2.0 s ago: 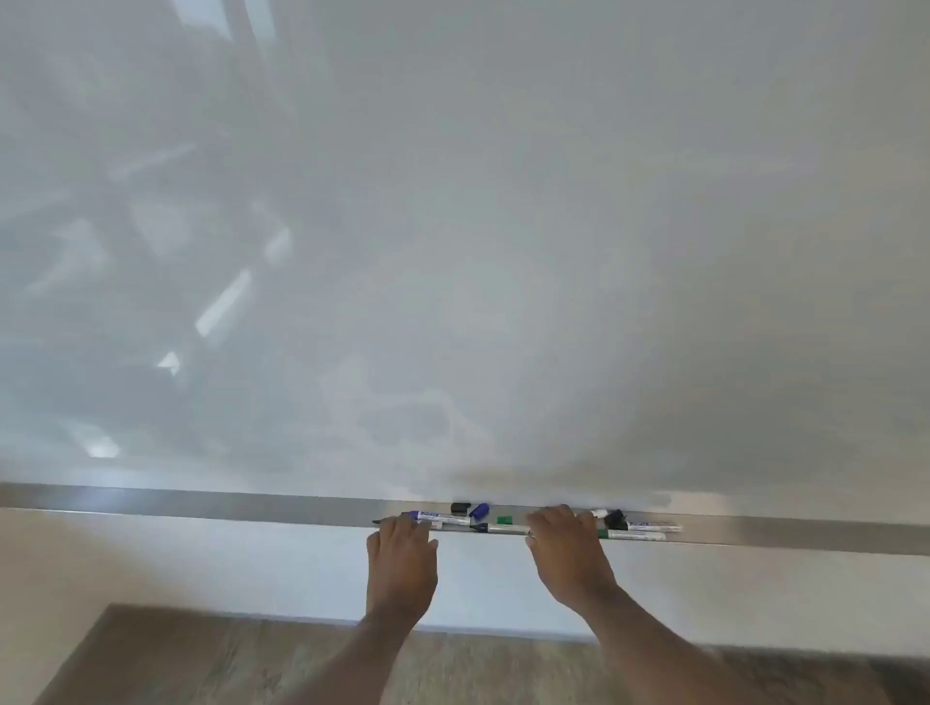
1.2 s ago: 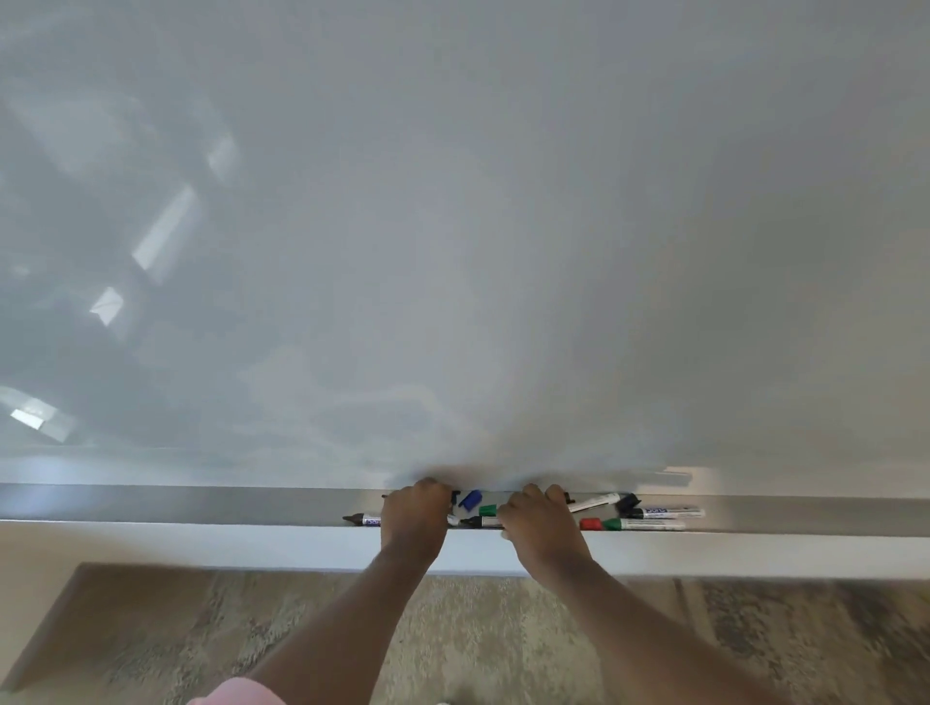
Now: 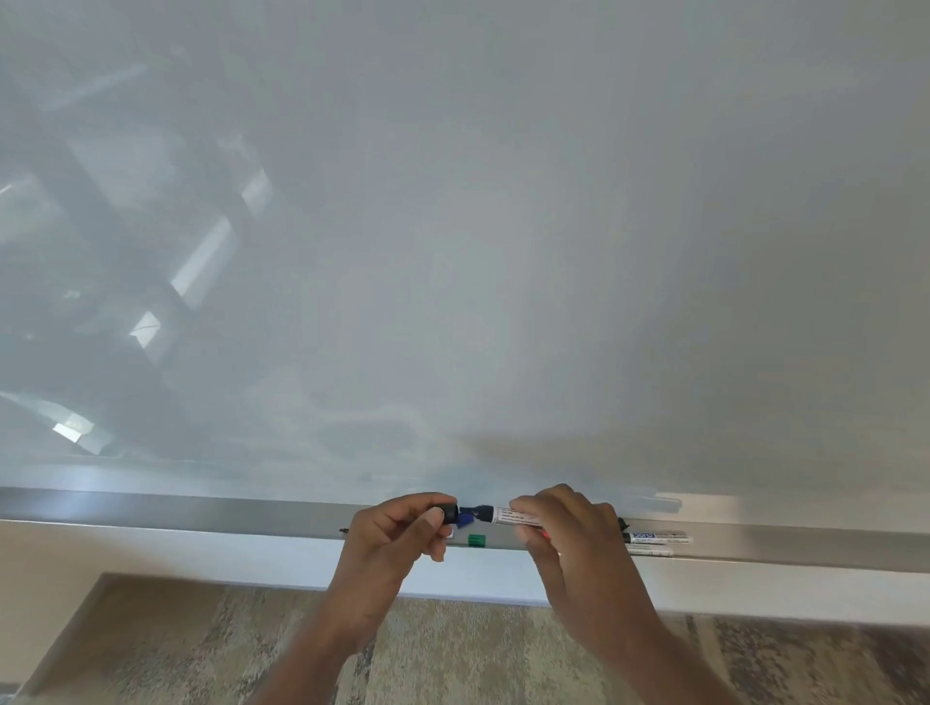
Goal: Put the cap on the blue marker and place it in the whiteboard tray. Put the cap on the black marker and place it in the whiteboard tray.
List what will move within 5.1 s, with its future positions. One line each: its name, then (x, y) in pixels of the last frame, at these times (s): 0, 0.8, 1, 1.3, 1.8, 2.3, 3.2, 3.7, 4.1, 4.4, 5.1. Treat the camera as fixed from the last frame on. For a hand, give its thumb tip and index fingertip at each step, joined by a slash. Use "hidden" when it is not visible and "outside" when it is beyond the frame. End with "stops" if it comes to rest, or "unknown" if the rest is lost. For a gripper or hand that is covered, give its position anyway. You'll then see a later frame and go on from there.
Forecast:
black marker with white barrel: (514, 517) (508, 530) (499, 531) (476, 522) (392, 531) (301, 535) stops
black marker with blue lettering: (346, 531) (346, 531) (346, 531) (346, 531) (346, 531) (346, 531) (354, 533) (367, 520) (509, 504) (637, 517) (699, 531)
black marker cap: (446, 513) (467, 519) (460, 520) (442, 516) hidden hidden hidden (264, 529) stops
left hand: (440, 512)/(453, 504) (449, 517)/(458, 497) (446, 522)/(448, 507) (428, 517)/(432, 504) (369, 540)/(376, 531) (256, 553)/(270, 542) (238, 560)/(281, 527) (314, 531)/(330, 506) (456, 541)/(475, 516) (533, 529)/(542, 533) (548, 531)/(562, 533)
right hand: (529, 530)/(514, 513) (514, 543)/(500, 523) (504, 545)/(490, 526) (482, 532)/(468, 521) (387, 527)/(382, 530) (424, 536)/(423, 528) (385, 544)/(379, 526) (377, 525)/(386, 522) (523, 518)/(523, 513) (634, 526)/(639, 526) (675, 542)/(682, 537)

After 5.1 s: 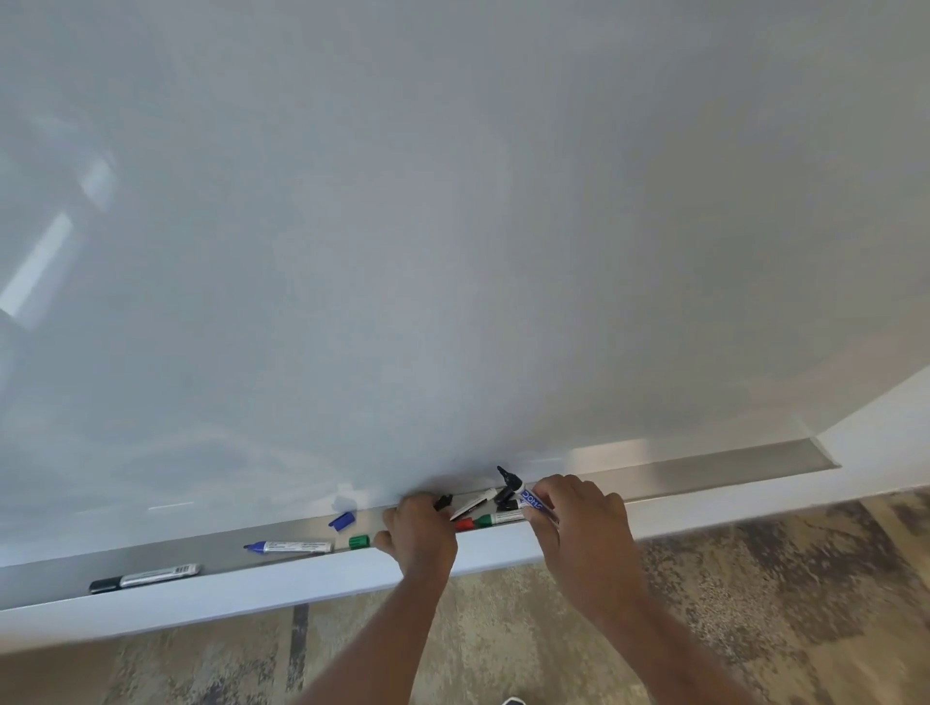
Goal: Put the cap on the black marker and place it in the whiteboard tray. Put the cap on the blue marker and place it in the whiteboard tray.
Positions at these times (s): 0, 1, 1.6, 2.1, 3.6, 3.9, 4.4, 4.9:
black marker with blue lettering: (535, 501) (461, 511) (370, 546) (331, 562) (108, 571) (120, 573) stops
blue marker: (289, 547) (289, 547) (289, 547) (289, 547) (289, 547) (289, 547) (289, 547) (262, 558)
black marker cap with clip: (443, 501) (392, 498) (353, 523) (344, 532) hidden hidden hidden (109, 571)
left hand: (432, 516)/(445, 515) (374, 502)/(395, 496) (323, 526)/(344, 515) (306, 537)/(327, 530) (69, 619)/(113, 589) (72, 616)/(126, 583) (107, 587)/(144, 555) (146, 577)/(179, 548)
right hand: (530, 509)/(537, 503) (481, 517)/(472, 503) (418, 536)/(404, 524) (385, 551)/(373, 542) (322, 564)/(303, 553) (345, 549)/(330, 535) (273, 549)/(273, 554) (301, 559)/(284, 557)

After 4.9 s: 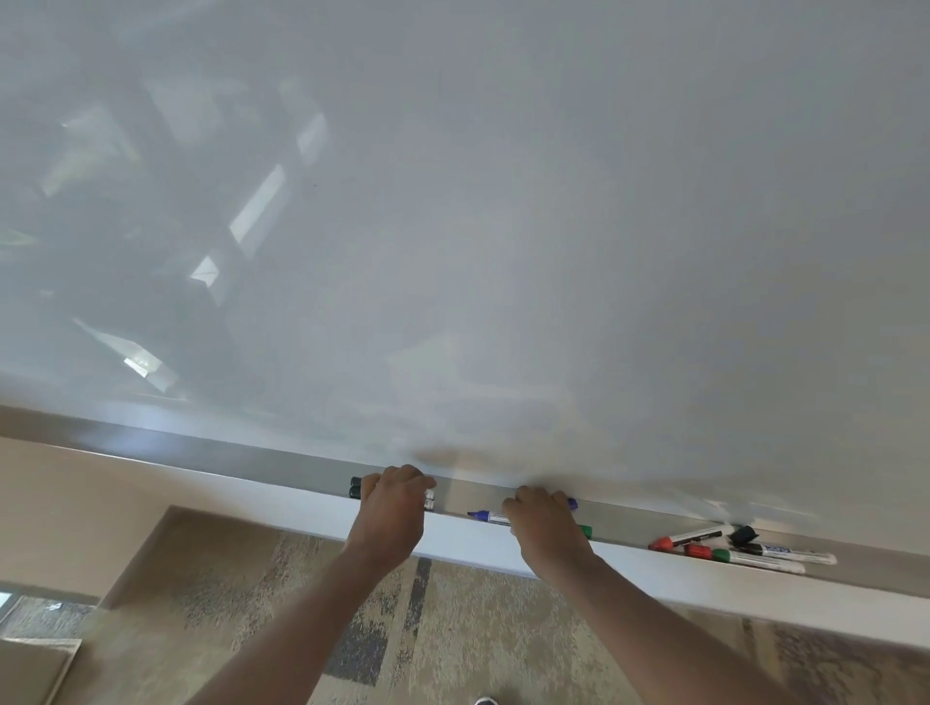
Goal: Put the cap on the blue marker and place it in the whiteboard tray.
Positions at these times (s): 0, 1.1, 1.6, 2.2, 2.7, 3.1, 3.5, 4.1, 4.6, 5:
blue marker: (500, 517) (727, 537) (718, 527) (723, 539) (726, 545) (713, 548) (669, 525) (522, 479) (484, 508) (481, 515)
blue marker cap: (573, 504) (591, 506) (640, 501) (670, 483) (696, 506) (693, 515) (652, 513) (490, 476) (456, 504) (455, 510)
left hand: (405, 500)/(431, 483) (556, 528)/(568, 534) (602, 499)/(621, 482) (629, 473)/(632, 465) (648, 486)/(647, 475) (648, 499)/(646, 484) (614, 494)/(616, 487) (482, 469)/(484, 468) (434, 507)/(439, 518) (415, 521)/(436, 522)
right hand: (534, 530)/(519, 523) (729, 553)/(721, 533) (724, 548)/(713, 534) (738, 561)/(721, 561) (736, 565)/(724, 574) (721, 562)/(706, 566) (686, 535)/(657, 519) (551, 485)/(540, 488) (533, 526)/(504, 510) (532, 546)/(504, 523)

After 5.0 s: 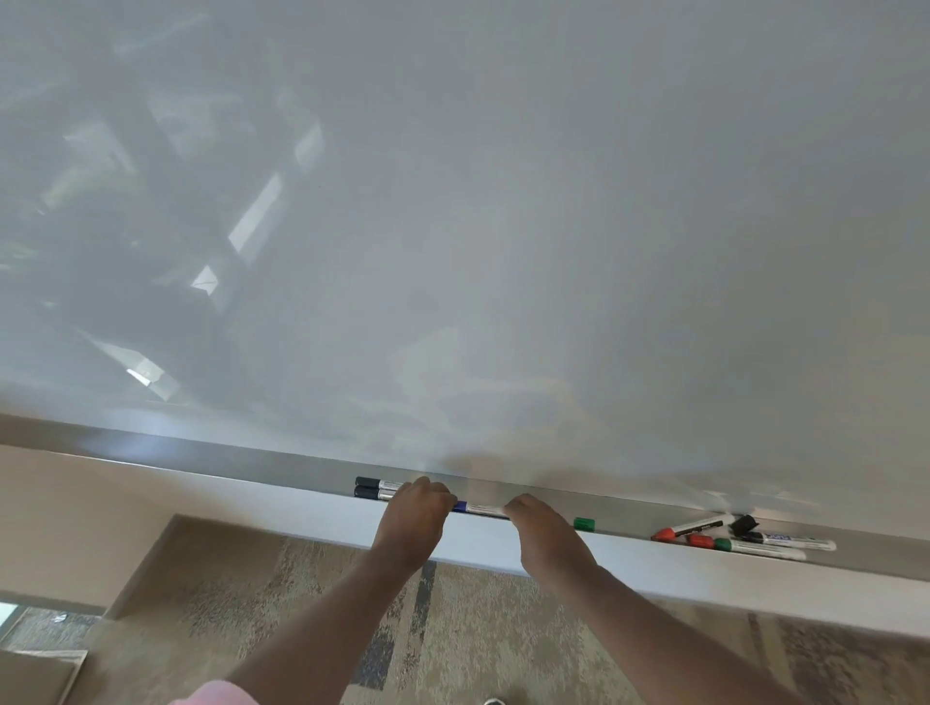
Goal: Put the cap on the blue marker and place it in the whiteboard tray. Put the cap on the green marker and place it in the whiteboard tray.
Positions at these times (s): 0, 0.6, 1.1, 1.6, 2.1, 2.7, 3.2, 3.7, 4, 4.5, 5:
green marker: (760, 549) (760, 549) (760, 549) (760, 549) (760, 548) (790, 543) (780, 545) (776, 560) (752, 572) (691, 573) (580, 527)
green marker cap: (584, 525) (584, 525) (584, 525) (594, 523) (600, 526) (636, 521) (670, 519) (698, 540) (696, 560) (653, 566) hidden
left hand: (420, 518)/(441, 518) (477, 524)/(481, 515) (571, 527)/(576, 521) (601, 539)/(599, 527) (601, 529)/(607, 526) (637, 527)/(646, 519) (666, 527)/(680, 516) (690, 547)/(712, 535) (692, 560)/(713, 555) (650, 563)/(664, 558) (568, 534)/(582, 522)
right hand: (536, 539)/(508, 518) (569, 532)/(550, 503) (725, 549)/(725, 528) (755, 558)/(747, 531) (759, 553)/(734, 534) (798, 578)/(800, 561) (777, 556)/(766, 539) (778, 573)/(763, 557) (759, 586)/(738, 567) (702, 592)/(687, 577) (593, 537)/(582, 520)

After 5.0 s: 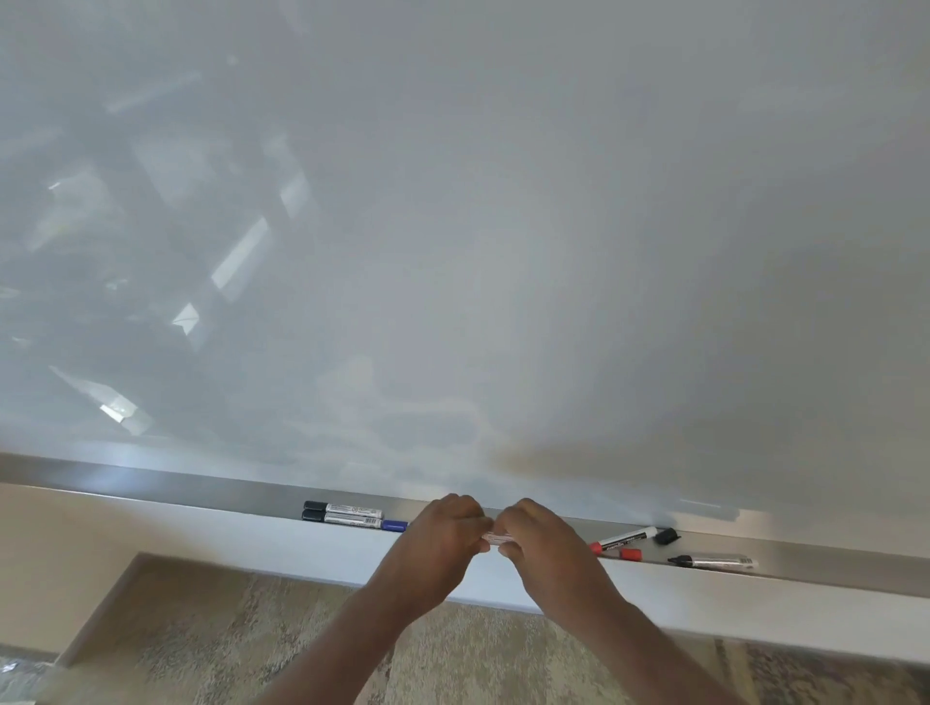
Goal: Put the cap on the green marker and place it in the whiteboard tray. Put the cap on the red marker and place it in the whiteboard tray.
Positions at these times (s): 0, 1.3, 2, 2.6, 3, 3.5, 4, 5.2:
green marker: (496, 538) (430, 520) stops
red marker: (622, 539) (622, 539) (622, 539) (622, 539) (647, 531) (613, 539) (632, 520) (608, 551)
red marker cap: (631, 554) (631, 554) (631, 554) (602, 545) (582, 539) (557, 531) (557, 517) (562, 543)
left hand: (484, 544)/(496, 532) (367, 538)/(397, 535) (485, 541)/(508, 530) (598, 577)/(627, 567) (585, 574)/(607, 574) (560, 538)/(569, 527) (560, 530)/(565, 516) (561, 544)/(576, 537)
right hand: (502, 545)/(492, 529) (660, 557)/(649, 535) (681, 555)/(662, 542) (740, 565)/(712, 546) (710, 559)/(684, 553) (658, 568)/(652, 567) (663, 542)/(645, 521) (640, 569)/(620, 550)

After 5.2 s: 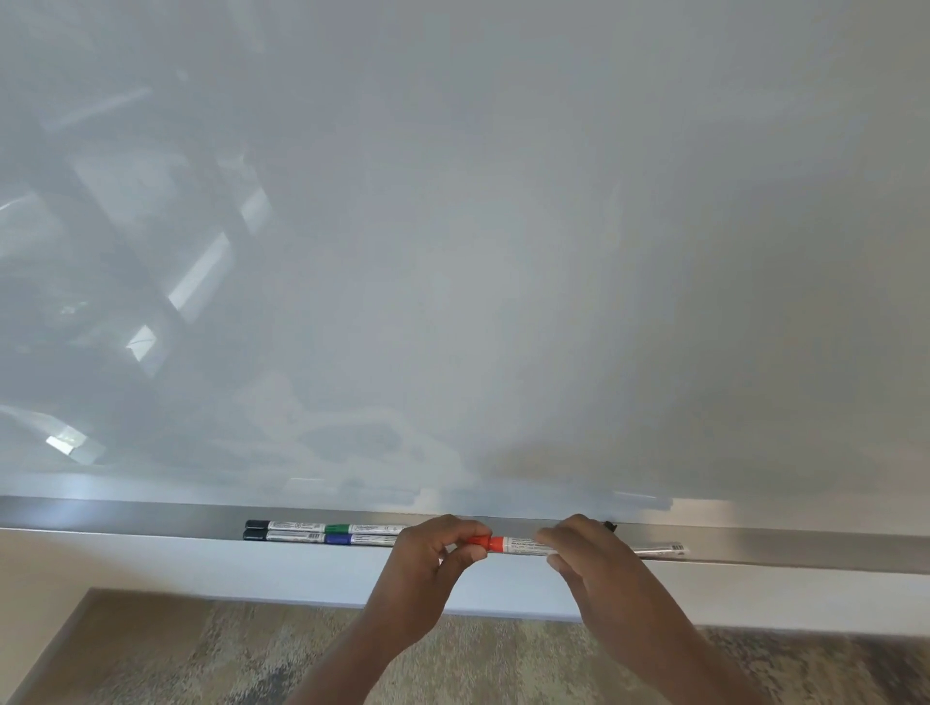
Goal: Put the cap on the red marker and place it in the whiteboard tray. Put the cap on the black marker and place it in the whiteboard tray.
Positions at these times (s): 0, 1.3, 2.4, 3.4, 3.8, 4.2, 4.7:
red marker: (526, 547) (454, 542) stops
black marker with white barrel: (652, 551) (652, 551) (652, 551) (691, 543) (724, 541) (720, 533) (667, 533)
red marker cap: (481, 542) (423, 542) hidden (426, 541) stops
black marker cap: (610, 526) (610, 526) hidden (610, 529) (622, 535) (636, 534) (596, 526)
left hand: (481, 543)/(494, 535) (368, 544)/(370, 516) (437, 535)/(441, 512) (600, 533)/(602, 538) (610, 539)/(612, 543) (639, 546)/(638, 541) (596, 539)/(600, 524)
right hand: (553, 562)/(533, 545) (484, 555)/(458, 544) (558, 535)/(551, 520) (698, 560)/(690, 546) (726, 554)/(715, 540) (723, 548)/(710, 527) (681, 550)/(665, 528)

